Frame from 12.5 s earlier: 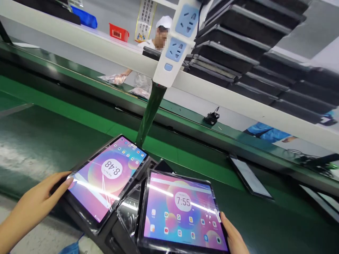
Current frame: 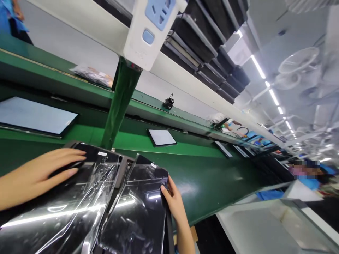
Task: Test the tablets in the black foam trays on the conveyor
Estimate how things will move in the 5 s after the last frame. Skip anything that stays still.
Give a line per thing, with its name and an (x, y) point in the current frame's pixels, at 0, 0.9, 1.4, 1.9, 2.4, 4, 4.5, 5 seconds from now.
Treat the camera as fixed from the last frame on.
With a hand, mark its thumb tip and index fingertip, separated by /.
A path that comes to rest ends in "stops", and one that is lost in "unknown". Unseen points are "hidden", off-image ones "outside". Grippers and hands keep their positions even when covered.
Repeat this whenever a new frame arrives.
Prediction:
left hand: (83, 171)/(94, 158) (103, 172)/(106, 155) outside outside outside unknown
right hand: (162, 185)/(166, 173) (111, 239)/(104, 219) (108, 227)/(104, 222) (107, 230)/(103, 223) (113, 227)/(107, 215) (154, 186)/(153, 172) (154, 228)/(145, 214) (156, 176)/(155, 166)

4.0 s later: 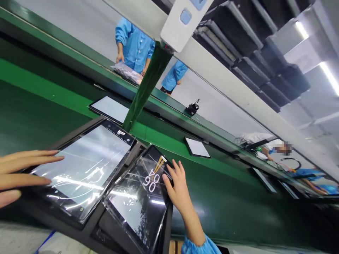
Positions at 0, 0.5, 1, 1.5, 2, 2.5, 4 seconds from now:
right hand: (163, 178)/(164, 166) (154, 216)/(149, 199) (167, 171)/(167, 162) (178, 179)/(173, 171) (177, 183)/(174, 174) (182, 190)/(180, 181) (177, 201)/(174, 191)

